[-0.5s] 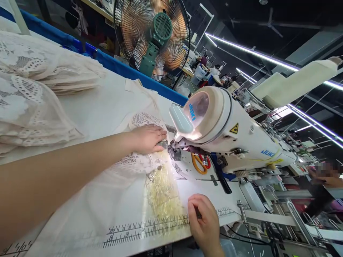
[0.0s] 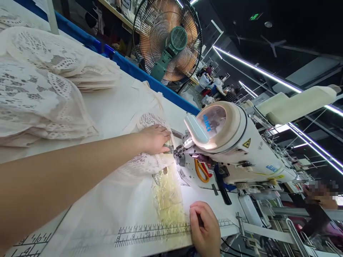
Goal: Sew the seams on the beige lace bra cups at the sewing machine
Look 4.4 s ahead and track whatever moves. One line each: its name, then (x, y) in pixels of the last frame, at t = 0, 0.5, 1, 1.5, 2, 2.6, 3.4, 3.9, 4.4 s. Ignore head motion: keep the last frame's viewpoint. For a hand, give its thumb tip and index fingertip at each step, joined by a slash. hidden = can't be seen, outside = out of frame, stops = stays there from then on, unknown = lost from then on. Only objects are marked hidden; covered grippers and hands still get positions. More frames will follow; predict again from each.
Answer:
beige lace bra piece: (146, 146) (149, 146) (148, 145) (145, 145) (160, 166) (154, 172) (156, 168) (162, 162) (162, 153)
left hand: (168, 150)/(170, 138) (168, 153)/(172, 152) (166, 152)/(170, 149) (158, 148)/(159, 150) (164, 150)/(164, 147) (156, 166)/(164, 164) (164, 159)/(167, 156) (162, 184)/(166, 172) (151, 173)/(160, 149)
right hand: (194, 211)/(190, 216) (195, 210)/(190, 215) (194, 209)/(190, 215) (190, 213)/(186, 210) (171, 190)/(170, 204) (176, 206)/(177, 219) (178, 195)/(178, 204) (181, 197)/(175, 186) (178, 188)/(174, 172)

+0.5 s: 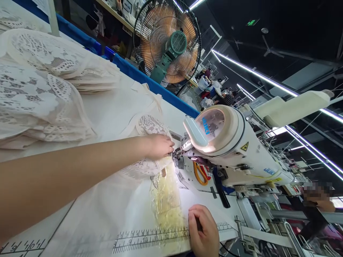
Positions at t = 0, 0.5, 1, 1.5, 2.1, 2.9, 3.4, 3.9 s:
beige lace bra piece: (147, 148) (147, 148) (144, 148) (158, 169) (153, 175) (155, 171) (161, 165) (160, 156)
left hand: (167, 156)/(171, 155) (165, 154)/(169, 152) (157, 151)/(157, 152) (163, 152)/(163, 150) (155, 169)/(162, 167) (163, 162)/(166, 159) (160, 187)/(164, 175) (150, 176)/(158, 152)
right hand: (194, 214)/(188, 219) (193, 213)/(189, 219) (189, 218)/(185, 214) (170, 194)/(169, 209) (174, 211)/(176, 223) (177, 199)/(177, 208) (180, 201)/(173, 189) (176, 191)/(173, 175)

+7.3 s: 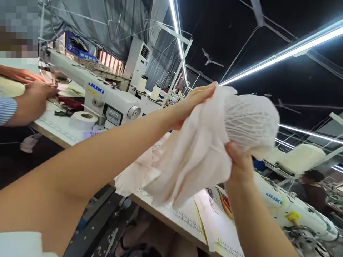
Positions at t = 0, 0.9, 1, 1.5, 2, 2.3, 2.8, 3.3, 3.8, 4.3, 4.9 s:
beige lace bra piece: (206, 207) (201, 172) (203, 174) (198, 173) (198, 174) (197, 175) (195, 175) (195, 174) (195, 173) (197, 174) (198, 172)
stack of beige lace bra pieces: (222, 136) (200, 153) (200, 153) (172, 149) (168, 154) stops
right hand: (222, 149)/(220, 134) (208, 199)/(204, 199) (212, 203)/(209, 202) (219, 208)/(215, 209) (216, 210)/(212, 206) (214, 211)/(210, 207) (206, 194)/(207, 187) (206, 197)/(208, 188) (209, 200)/(208, 195) (206, 185)/(201, 186) (202, 182)/(200, 184)

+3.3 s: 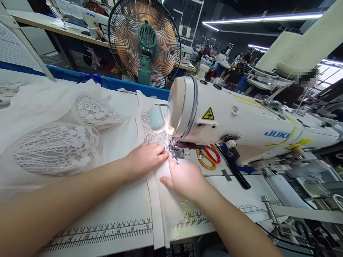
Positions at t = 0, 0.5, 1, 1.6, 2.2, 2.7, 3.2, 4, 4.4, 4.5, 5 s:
left hand: (158, 161)/(166, 158) (167, 157)/(166, 158) (144, 146)/(137, 151) (157, 144)/(143, 158) (146, 147)/(139, 158) (146, 147)/(131, 158) (162, 159)/(165, 159) (169, 154)/(160, 163) (168, 174)/(166, 166) (169, 173)/(166, 166) (170, 177)/(168, 162)
right hand: (162, 180)/(170, 158) (168, 182)/(170, 169) (163, 159)/(158, 161) (157, 157)/(155, 160) (158, 157)/(158, 161) (164, 180)/(166, 176) (163, 193)/(165, 180) (164, 194)/(166, 181) (166, 195)/(168, 183) (166, 194)/(168, 182) (171, 189)/(172, 184)

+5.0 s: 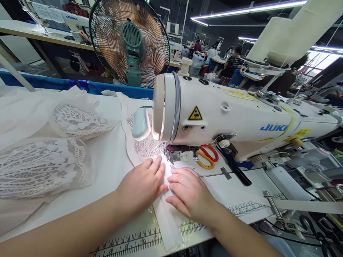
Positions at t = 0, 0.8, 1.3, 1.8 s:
left hand: (166, 183)/(163, 167) (166, 180)/(163, 161) (163, 171)/(160, 155) (165, 210)/(171, 201)
right hand: (166, 199)/(168, 192) (171, 194)/(173, 195) (170, 193)/(173, 194) (179, 206)/(180, 203)

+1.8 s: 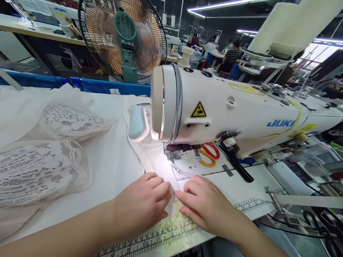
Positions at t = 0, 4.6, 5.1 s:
beige lace bra piece: (144, 141) hidden (145, 231)

